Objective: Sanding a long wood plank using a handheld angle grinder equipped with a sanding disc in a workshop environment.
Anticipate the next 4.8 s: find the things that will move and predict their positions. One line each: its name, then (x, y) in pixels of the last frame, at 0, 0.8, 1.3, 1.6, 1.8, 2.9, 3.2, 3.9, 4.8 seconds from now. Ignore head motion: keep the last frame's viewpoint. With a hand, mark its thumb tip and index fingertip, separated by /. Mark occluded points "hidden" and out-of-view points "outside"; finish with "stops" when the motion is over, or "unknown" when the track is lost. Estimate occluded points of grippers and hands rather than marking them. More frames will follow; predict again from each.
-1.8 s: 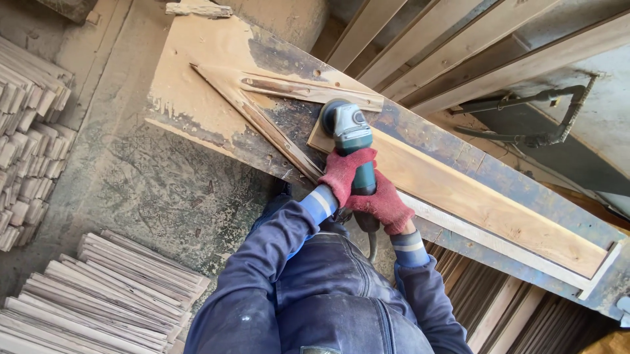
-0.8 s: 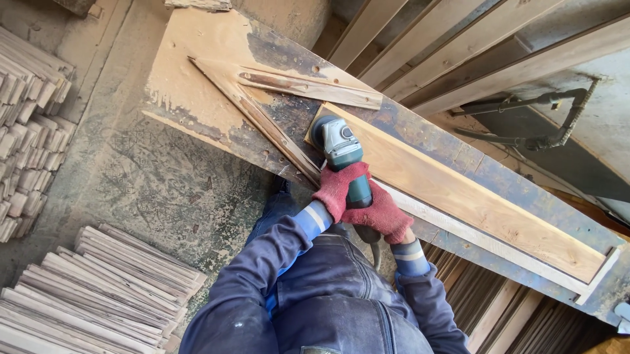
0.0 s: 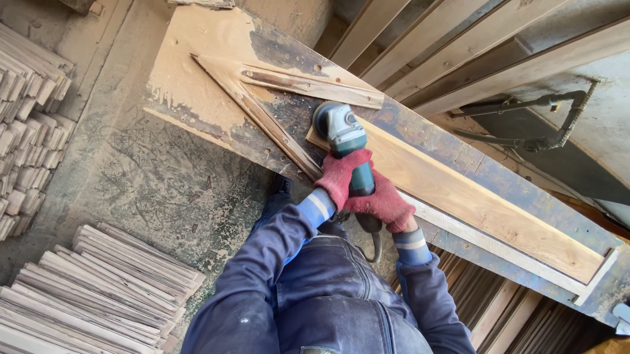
teal and silver angle grinder: (351, 148) (395, 167) (431, 197) (362, 169) (360, 171) (425, 200) (372, 169) (343, 151) (347, 152)
left hand: (378, 152)/(360, 148) (417, 175)/(402, 168) (450, 215)/(436, 199) (383, 182)/(371, 177) (382, 182)/(369, 176) (438, 218)/(425, 204) (389, 188)/(377, 177) (363, 168)/(351, 160) (365, 167)/(356, 161)
right hand: (336, 207)/(350, 181) (367, 219)/(382, 200) (392, 235)/(410, 227) (338, 222)/(358, 194) (339, 222)/(358, 196) (385, 230)/(403, 225) (336, 205)/(357, 194) (306, 192)/(330, 179) (310, 195)/(334, 184)

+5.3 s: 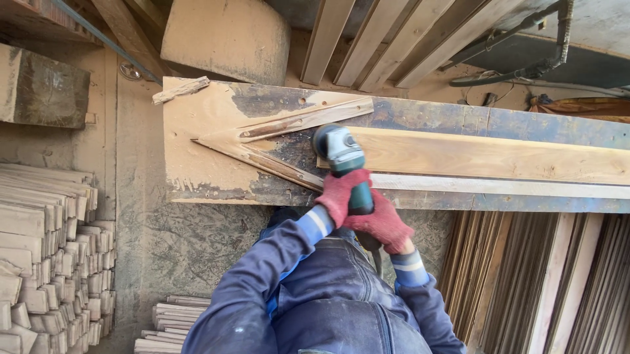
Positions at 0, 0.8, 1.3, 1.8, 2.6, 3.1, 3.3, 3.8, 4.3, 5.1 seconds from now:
teal and silver angle grinder: (348, 165) (376, 166) (351, 164) (377, 168) (490, 174) (526, 181) (496, 175) (412, 169) (526, 177) (445, 183)
left hand: (375, 172)/(359, 167) (398, 175)/(383, 169) (376, 167)/(362, 166) (401, 180)/(386, 173) (508, 185)/(491, 179) (542, 191)/(520, 182) (515, 187)/(494, 178) (438, 174)/(421, 171) (541, 184)/(522, 179) (474, 193)/(449, 186)
right hand: (338, 225)/(353, 199) (361, 224)/(375, 202) (345, 222)/(359, 197) (360, 220)/(376, 197) (471, 220)/(481, 205) (501, 223)/(512, 213) (475, 222)/(487, 208) (413, 224)/(419, 198) (502, 219)/(513, 209) (438, 236)/(444, 208)

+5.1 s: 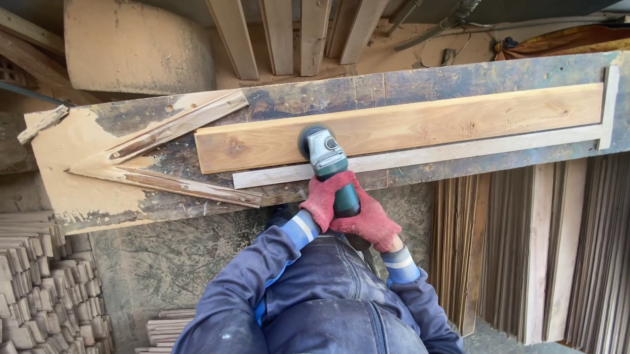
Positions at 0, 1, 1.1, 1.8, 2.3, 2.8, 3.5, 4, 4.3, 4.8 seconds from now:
teal and silver angle grinder: (332, 169) (363, 170) (342, 172) (314, 162) (315, 157) (244, 167) (242, 164) (358, 157) (483, 150) (444, 150)
left hand: (361, 174)/(345, 170) (388, 177)/(372, 171) (367, 178)/(353, 172) (337, 165)/(328, 161) (339, 163)/(328, 157) (261, 161)/(260, 161) (260, 163)/(263, 163) (378, 162)/(368, 159) (500, 160)/(477, 151) (472, 154)/(454, 152)
right hand: (324, 227)/(338, 195) (350, 225)/(365, 199) (331, 227)/(346, 199) (308, 221)/(321, 188) (302, 217)/(318, 188) (250, 223)/(265, 188) (239, 222)/(256, 181) (342, 210)/(360, 179) (457, 196)/(472, 183) (442, 206)/(444, 175)

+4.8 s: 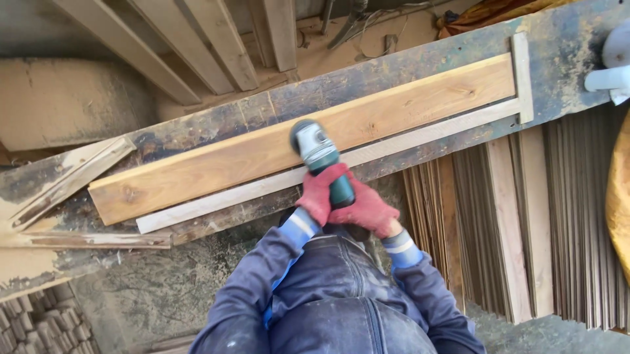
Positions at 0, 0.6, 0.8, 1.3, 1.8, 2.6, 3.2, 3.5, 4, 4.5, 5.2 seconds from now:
teal and silver angle grinder: (324, 163) (447, 133) (445, 130) (434, 138) (407, 141) (434, 133) (453, 127) (456, 130) (439, 135) (459, 131) (480, 127)
left hand: (348, 164)/(339, 162) (466, 140)/(448, 132) (466, 136)/(447, 130) (462, 143)/(441, 139) (439, 143)/(418, 141) (465, 136)/(444, 133) (479, 134)/(459, 130) (480, 136)/(461, 129) (463, 142)/(444, 136) (481, 139)/(461, 132) (506, 133)/(486, 128)
right hand: (324, 221)/(335, 186) (425, 183)/(440, 167) (430, 184)/(442, 163) (427, 192)/(435, 168) (408, 193)/(413, 165) (429, 188)/(435, 164) (444, 180)/(453, 159) (443, 183)/(453, 163) (431, 187)/(441, 166) (445, 183)/(455, 165) (461, 179)/(470, 161)

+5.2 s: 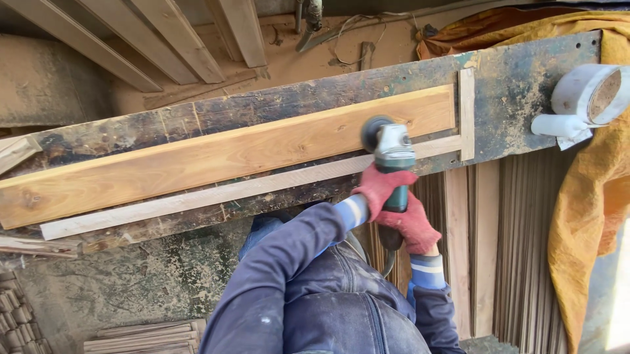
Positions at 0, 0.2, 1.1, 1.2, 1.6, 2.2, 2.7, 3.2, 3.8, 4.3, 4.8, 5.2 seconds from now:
teal and silver angle grinder: (395, 165) (400, 166) (317, 179) (310, 182) (371, 173) (269, 190) (359, 160) (247, 185) (307, 167) (215, 196) (211, 187) (359, 152)
left hand: (415, 176)/(401, 166) (417, 177)/(400, 165) (346, 189)/(332, 180) (338, 187)/(326, 182) (392, 185)/(378, 173) (297, 189)/(287, 185) (378, 171)/(365, 159) (274, 185)/(265, 179) (329, 172)/(318, 164) (244, 193)/(237, 189) (242, 183)/(237, 181) (379, 159)/(369, 154)
right hand: (370, 217)/(386, 197) (373, 215)/(389, 198) (307, 238)/(322, 206) (302, 244)/(316, 208) (352, 226)/(368, 206) (272, 250)/(280, 209) (333, 210)/(350, 193) (242, 244)/(256, 208) (294, 222)/(311, 202) (209, 256)/(225, 219) (202, 247)/(222, 211) (333, 203)/(351, 189)

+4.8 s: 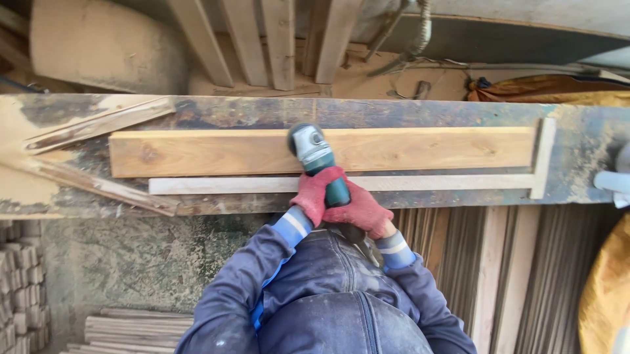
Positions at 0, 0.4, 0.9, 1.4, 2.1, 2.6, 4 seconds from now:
teal and silver angle grinder: (319, 164) (457, 157) (432, 169) (356, 182) (412, 173) (461, 162) (244, 169)
left hand: (348, 166)/(332, 166) (474, 167)/(457, 163) (450, 180)/(432, 168) (383, 188)/(364, 183) (441, 183)/(418, 175) (487, 173)/(465, 165) (268, 174)/(261, 170)
right hand: (314, 217)/(326, 188) (432, 199)/(444, 190) (408, 217)/(421, 202) (355, 237)/(361, 205) (399, 226)/(408, 201) (439, 209)/(447, 192) (230, 226)/(248, 198)

